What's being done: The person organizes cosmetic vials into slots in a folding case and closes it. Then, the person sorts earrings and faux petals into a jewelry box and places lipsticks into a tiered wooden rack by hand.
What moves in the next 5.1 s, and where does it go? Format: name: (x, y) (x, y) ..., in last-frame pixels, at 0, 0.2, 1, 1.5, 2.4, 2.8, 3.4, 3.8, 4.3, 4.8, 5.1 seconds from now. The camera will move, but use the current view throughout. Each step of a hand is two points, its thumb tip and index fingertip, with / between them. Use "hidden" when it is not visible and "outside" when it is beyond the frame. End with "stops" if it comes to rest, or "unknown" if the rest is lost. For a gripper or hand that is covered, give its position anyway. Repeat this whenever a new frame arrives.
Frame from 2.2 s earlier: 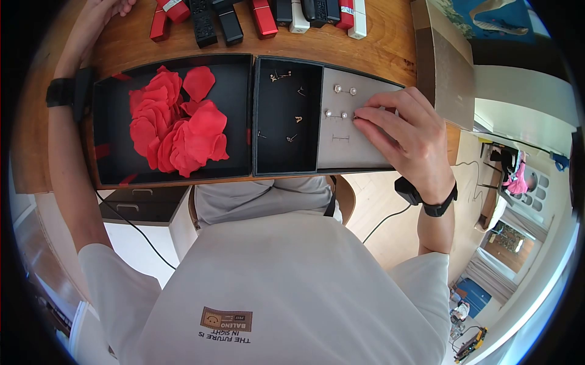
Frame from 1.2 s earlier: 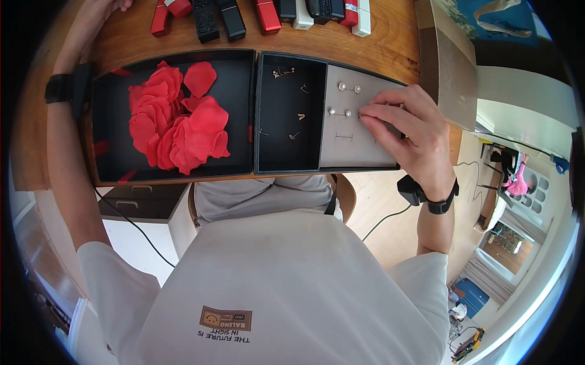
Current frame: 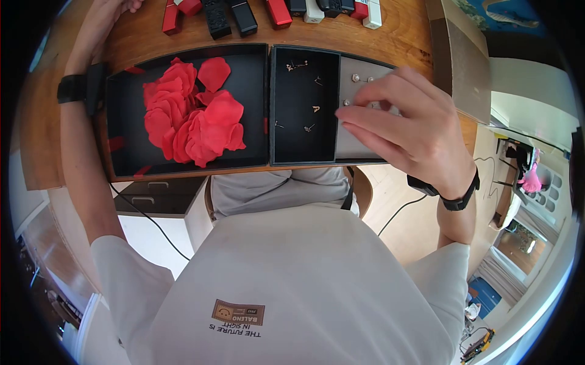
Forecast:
gold Y-shaped stud earring: (318, 81) (318, 81) (318, 81) (316, 79) (371, 91) (302, 95) (295, 107) stops
small square stud earring: (290, 68) (290, 68) (290, 68) (290, 68) (290, 68) (290, 68) (316, 76) (388, 126) (385, 112) (388, 111) (386, 116)
right hand: (361, 123)/(352, 112) (324, 130)/(319, 120) (335, 80)/(331, 68) (331, 80)/(332, 73) (384, 93)/(386, 88) (327, 88)/(325, 82) (335, 79)/(339, 78) (403, 129)/(400, 124) (404, 124)/(405, 115) (408, 122)/(408, 112) (397, 122)/(397, 114)

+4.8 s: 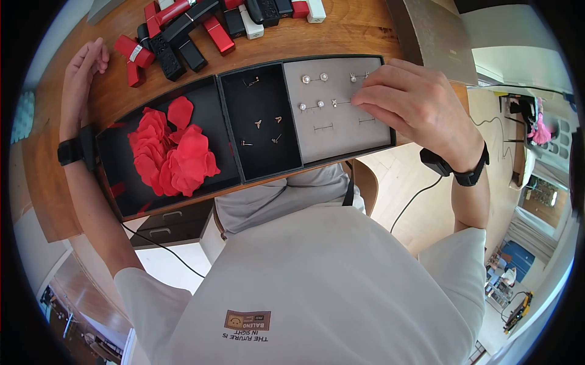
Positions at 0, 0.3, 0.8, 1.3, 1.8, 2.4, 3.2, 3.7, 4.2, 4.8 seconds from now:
right hand: (373, 108)/(368, 98) (360, 111)/(357, 104) (361, 103)/(358, 95) (362, 105)/(358, 98) (361, 109)/(358, 102) (367, 102)/(365, 94) (364, 107)/(362, 102) (360, 102)/(361, 97) (371, 108)/(359, 97) (367, 105)/(362, 98)

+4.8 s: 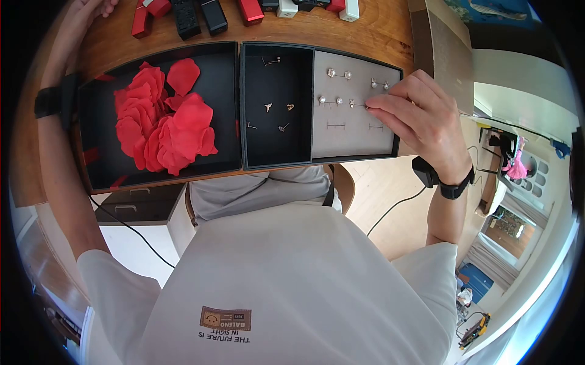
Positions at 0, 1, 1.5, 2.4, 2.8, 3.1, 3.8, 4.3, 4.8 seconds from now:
gold Y-shaped stud earring: (266, 62) (266, 62) (266, 62) (266, 62) (266, 62) (266, 62) (344, 84) (391, 104) (378, 109)
right hand: (381, 112)/(381, 105) (376, 114)/(375, 104) (380, 115)/(381, 104) (378, 120)/(377, 110) (376, 120)/(374, 108) (376, 117)/(374, 106) (295, 66)/(292, 60) (399, 106)/(395, 102) (390, 114)/(387, 110)

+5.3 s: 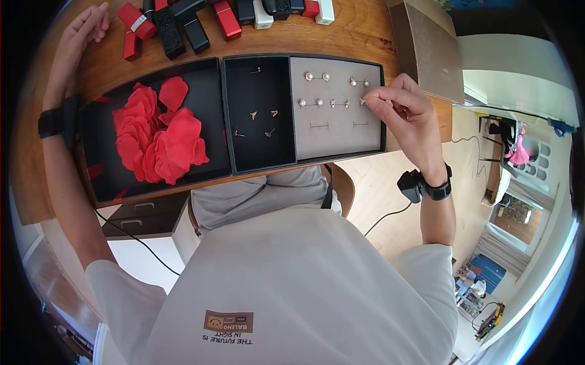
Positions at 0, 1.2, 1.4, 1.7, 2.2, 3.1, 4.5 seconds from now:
gold Y-shaped stud earring: (253, 114) (253, 114) (253, 114) (253, 114) (253, 114) (253, 114) (361, 122)
right hand: (368, 104)/(366, 97) (374, 117)/(374, 106) (366, 115)/(369, 104) (367, 112)/(368, 102) (368, 112)/(371, 102) (326, 112)/(317, 99) (378, 125)/(378, 120)

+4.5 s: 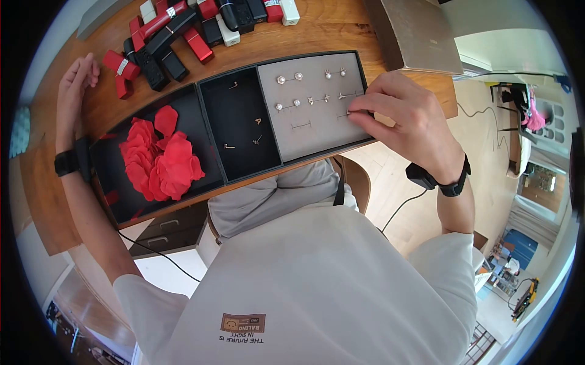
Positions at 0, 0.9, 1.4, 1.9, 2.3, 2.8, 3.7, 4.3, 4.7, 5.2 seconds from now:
gold Y-shaped stud earring: (348, 113) (358, 94) (359, 94) (359, 92) (358, 94) (357, 93) (355, 94) (355, 95) hidden hidden
right hand: (363, 113)/(360, 108) (365, 98)/(364, 91) (365, 96)/(361, 91) (361, 89)/(360, 86) (362, 97)/(368, 91) (365, 98)/(369, 94) (364, 102)/(362, 94) (365, 95)/(364, 91) (320, 110)/(318, 104) (263, 115)/(266, 107)

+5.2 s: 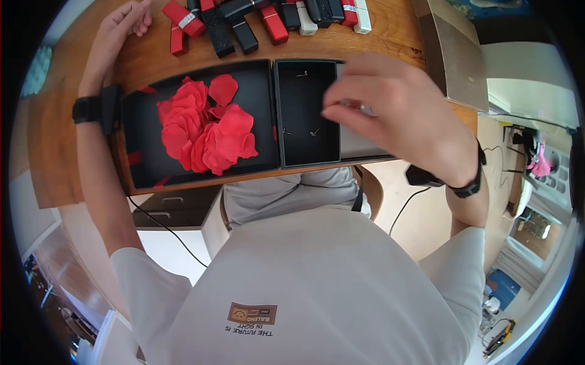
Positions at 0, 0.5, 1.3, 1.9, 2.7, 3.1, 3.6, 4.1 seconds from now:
gold letter-shaped stud earring: (323, 112) (380, 137) (380, 137) (379, 129) (382, 124) (372, 138) (353, 132) (351, 128)
right hand: (338, 110)/(343, 103) (409, 129)/(410, 121) (388, 136)/(389, 131) (386, 136)/(386, 128) (391, 131)/(390, 123) (380, 139)/(379, 131) (366, 135)/(361, 127) (363, 130)/(360, 122)

